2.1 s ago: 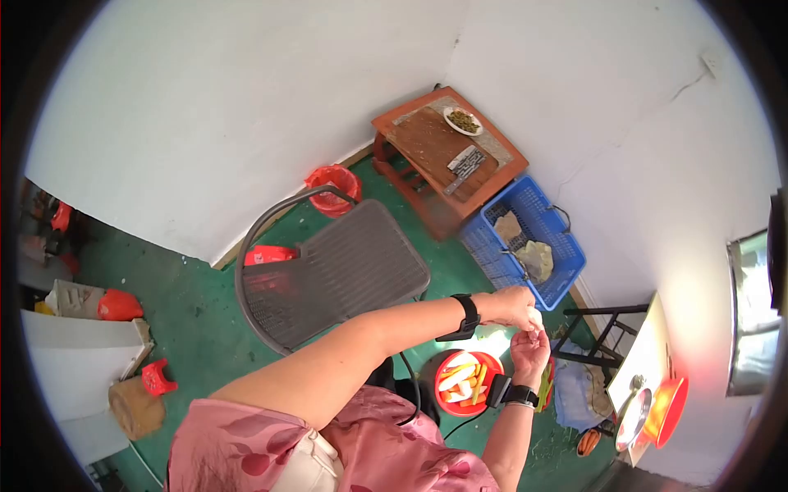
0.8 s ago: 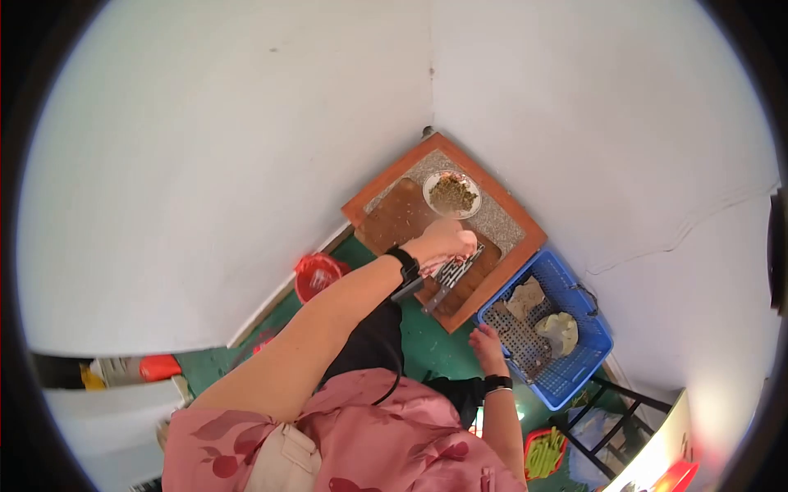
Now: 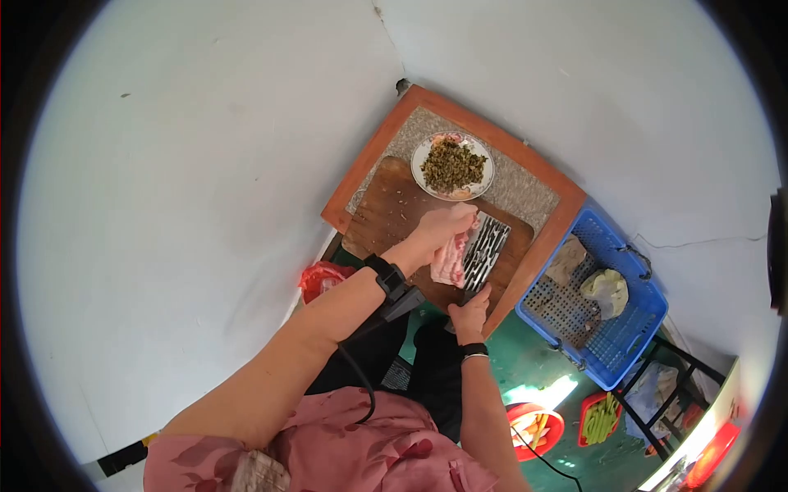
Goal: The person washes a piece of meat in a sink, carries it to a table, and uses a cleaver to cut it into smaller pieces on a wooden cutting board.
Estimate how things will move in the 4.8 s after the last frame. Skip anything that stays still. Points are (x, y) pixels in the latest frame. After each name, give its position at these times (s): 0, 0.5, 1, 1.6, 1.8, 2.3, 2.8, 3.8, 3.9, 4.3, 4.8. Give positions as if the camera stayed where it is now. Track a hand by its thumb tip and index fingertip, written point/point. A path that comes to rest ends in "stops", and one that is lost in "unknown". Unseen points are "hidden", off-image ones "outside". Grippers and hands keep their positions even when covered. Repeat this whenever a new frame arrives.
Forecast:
raw pork belly strip: (452, 256) (443, 244) (434, 247) (415, 244) (443, 244) (432, 248) (426, 245) (420, 249) stops
cleaver with striped blade: (484, 253) (501, 269) (476, 276) (433, 271) (413, 263) (403, 266) (391, 235) (397, 250) (393, 246) (392, 254) (383, 247)
left hand: (468, 214)/(472, 220) (442, 225)/(449, 234) (436, 269)/(409, 235) (404, 268)/(395, 245) (403, 270)/(395, 255) (396, 264)/(394, 255) (394, 259)/(393, 257) (393, 260)/(391, 261) (394, 259)/(392, 262) (393, 263)/(390, 265) (394, 271)/(392, 274)
right hand: (454, 305)/(488, 285) (489, 309)/(496, 301) (468, 308)/(468, 313) (436, 306)/(441, 307) (418, 298)/(425, 295) (412, 298)/(420, 301) (404, 268)/(414, 271) (410, 284)/(420, 288) (407, 277)/(416, 281) (409, 288)/(418, 293) (407, 280)/(414, 285)

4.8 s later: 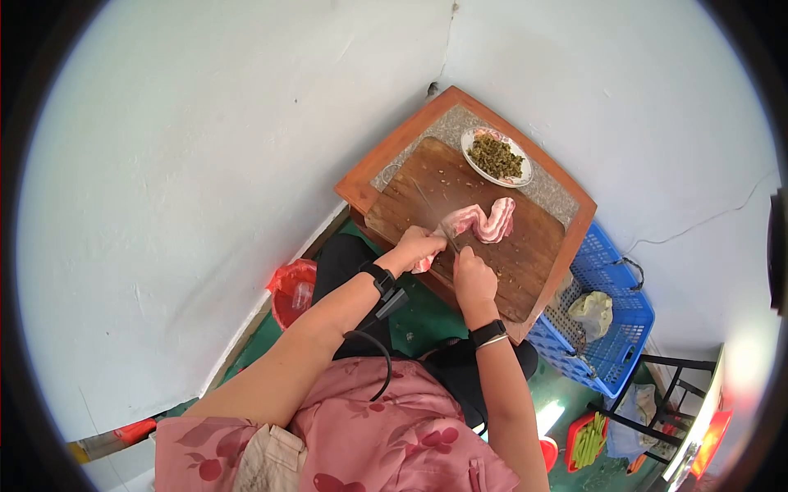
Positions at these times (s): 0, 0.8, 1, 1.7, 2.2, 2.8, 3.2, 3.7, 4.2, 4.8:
raw pork belly strip: (480, 223) (480, 224) (482, 226) (479, 225) (481, 229) (495, 220) (505, 215) (504, 219) (504, 234) (519, 233)
cleaver with striped blade: (435, 215) (442, 223) (447, 224) (436, 226) (454, 247) (446, 198) (478, 199) (482, 213) (546, 214) (556, 227)
left hand: (443, 246)/(437, 252) (447, 250)/(443, 256) (445, 249)/(441, 255) (449, 263)/(446, 266) (448, 260)/(446, 265) (446, 262)/(445, 262) (437, 241)/(435, 228) (458, 235)/(455, 225) (519, 227)/(512, 231) (502, 231)/(493, 241)
right hand: (460, 257)/(468, 263) (465, 257)/(468, 259) (469, 266)/(478, 273) (465, 262)/(470, 265) (486, 291)/(489, 293) (467, 238)/(477, 233) (488, 237)/(501, 240) (486, 254)/(493, 260) (540, 258)/(543, 264) (548, 270)/(550, 273)

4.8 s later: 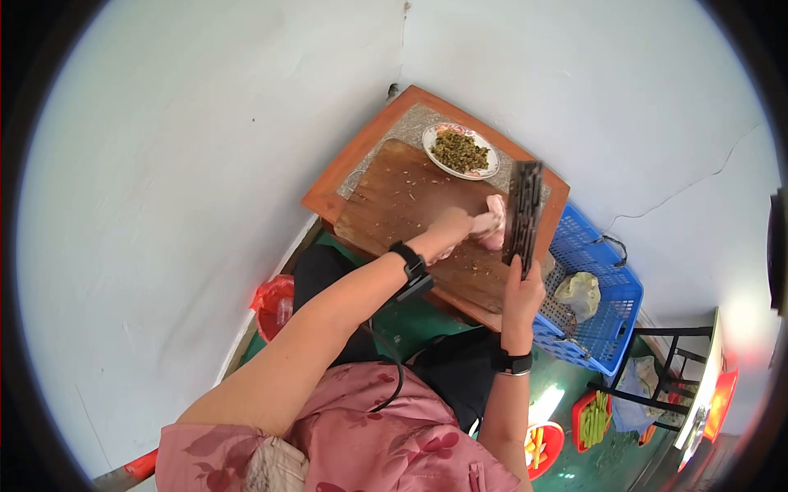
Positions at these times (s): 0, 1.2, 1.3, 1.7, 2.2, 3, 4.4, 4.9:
raw pork belly strip: (489, 224) (481, 240) (479, 240) (472, 242) stops
cleaver with striped blade: (523, 214) (442, 204) (441, 208) (438, 262) (413, 239) (425, 242) (447, 255) (427, 226)
left hand: (471, 224)/(463, 235) (444, 238)/(439, 241) (440, 239)/(436, 244) (429, 256)/(430, 262) (426, 270)/(429, 275) (433, 264)/(439, 272) stops
right hand: (520, 259)/(523, 261) (447, 253)/(454, 258) (448, 258)/(456, 263) (455, 309)/(460, 312) (444, 283)/(445, 283) (455, 285)/(458, 285) (452, 300)/(458, 309) (449, 268)/(451, 270)

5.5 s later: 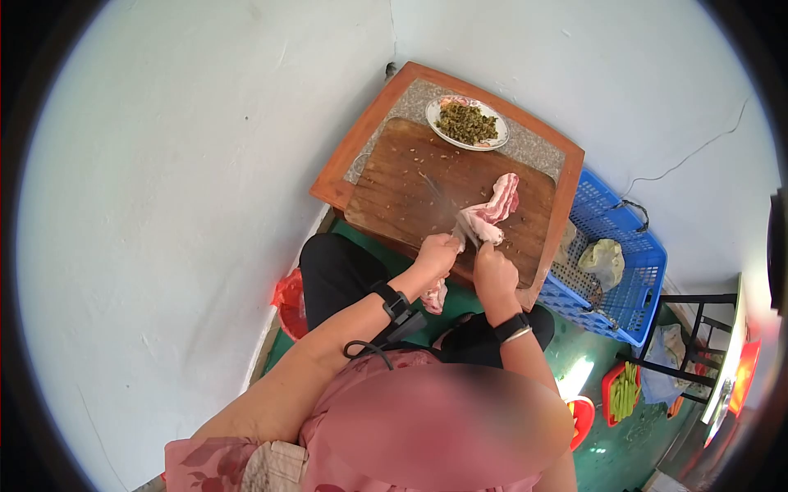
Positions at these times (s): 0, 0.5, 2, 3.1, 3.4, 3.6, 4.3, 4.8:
raw pork belly strip: (481, 215) (469, 230) (476, 214) (470, 204) (463, 185) (463, 181) (481, 182) (463, 208)
cleaver with striped blade: (449, 209) (498, 189) (445, 213) (448, 202) (430, 178) (446, 172) (480, 209) (472, 250)
left hand: (458, 240)/(459, 254) (451, 242)/(451, 252) (449, 252)/(452, 261) (448, 258)/(450, 266) (449, 259)/(453, 269) (430, 257)/(436, 264) (460, 230)/(466, 232) (444, 244)/(448, 257)
right hand: (485, 256)/(487, 258) (504, 227)/(510, 231) (481, 253)/(484, 254) (488, 239)/(491, 228) (472, 215)/(474, 217) (469, 211)/(478, 215) (496, 248)/(504, 255) (513, 284)/(514, 282)

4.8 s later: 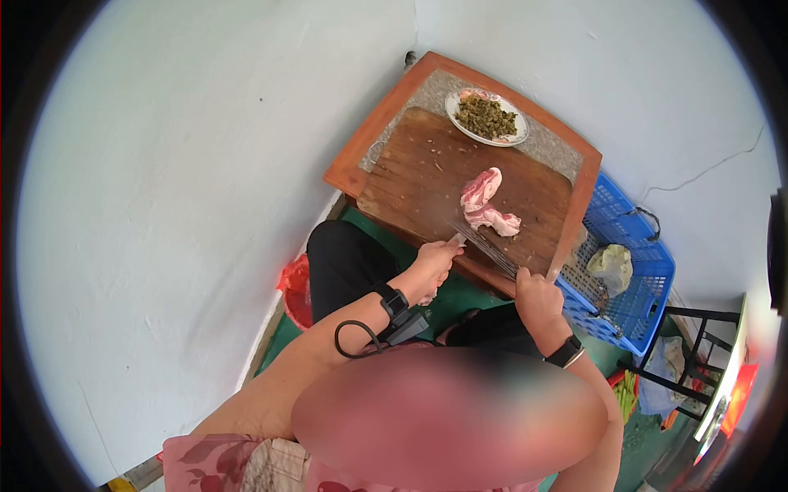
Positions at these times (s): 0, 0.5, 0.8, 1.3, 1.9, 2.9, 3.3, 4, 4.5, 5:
raw pork belly strip: (479, 204) (482, 196) (475, 219) (507, 213) (499, 214) (498, 219) (505, 205) (531, 232) (535, 234) (537, 236)
cleaver with striped blade: (485, 247) (453, 187) (481, 177) (497, 227) (476, 214) (467, 202) (478, 182) (504, 196) (514, 202) (512, 200)
left hand: (457, 240)/(461, 252) (466, 250)/(471, 261) (444, 246)/(450, 258) (472, 252)/(478, 260) (479, 242)/(480, 253) (471, 257)/(474, 271) (466, 247)/(472, 257) (462, 245)/(471, 246) (484, 190)/(481, 200) (517, 193)/(494, 191)
right hand: (524, 284)/(525, 283) (477, 223)/(485, 220) (495, 217)/(501, 214) (514, 268)/(522, 276) (501, 261)/(506, 264) (506, 254)/(509, 252) (498, 223)/(510, 224) (506, 236)/(511, 233) (514, 239)/(520, 227) (508, 235)/(514, 232)

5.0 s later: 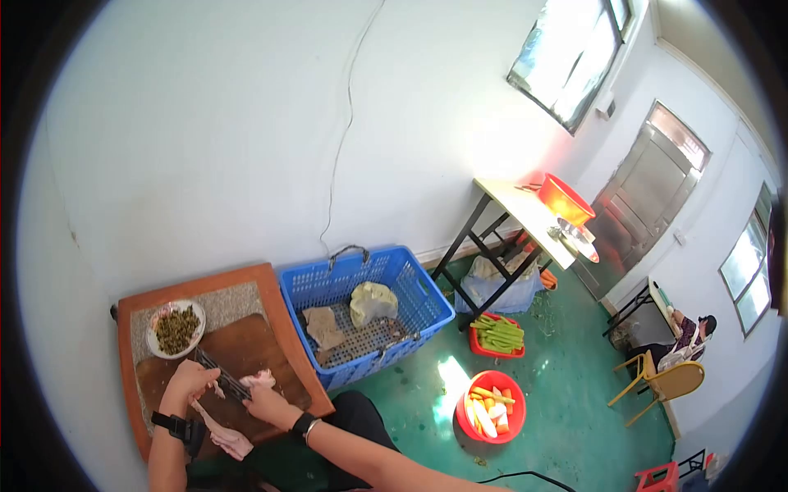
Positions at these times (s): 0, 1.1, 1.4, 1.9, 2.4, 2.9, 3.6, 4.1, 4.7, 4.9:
raw pork belly strip: (256, 383) (252, 380) (245, 380) (238, 382) (235, 379) (229, 380) (223, 377) (230, 380) (202, 381) (199, 439)
cleaver with striped blade: (223, 378) (217, 382) (214, 385) (212, 389) (207, 384) (207, 389) (205, 377) (223, 385) (204, 373) (215, 378)
left hand: (217, 374)/(206, 387) (222, 403)/(213, 397) (224, 402)/(221, 400) (224, 405)/(225, 406) (217, 400)/(218, 404) (225, 402)/(228, 407) (213, 389)/(215, 398) (190, 389)/(195, 400) (181, 377)/(189, 388) (146, 365)/(159, 374)
right hand: (244, 401)/(247, 393) (244, 399)/(241, 382) (243, 404)/(246, 391) (244, 409)/(254, 407) (237, 401)/(246, 398) (247, 403)/(248, 400) (242, 398)/(246, 394) (255, 405)/(265, 403) (234, 392)/(241, 387) (241, 393)/(238, 376)

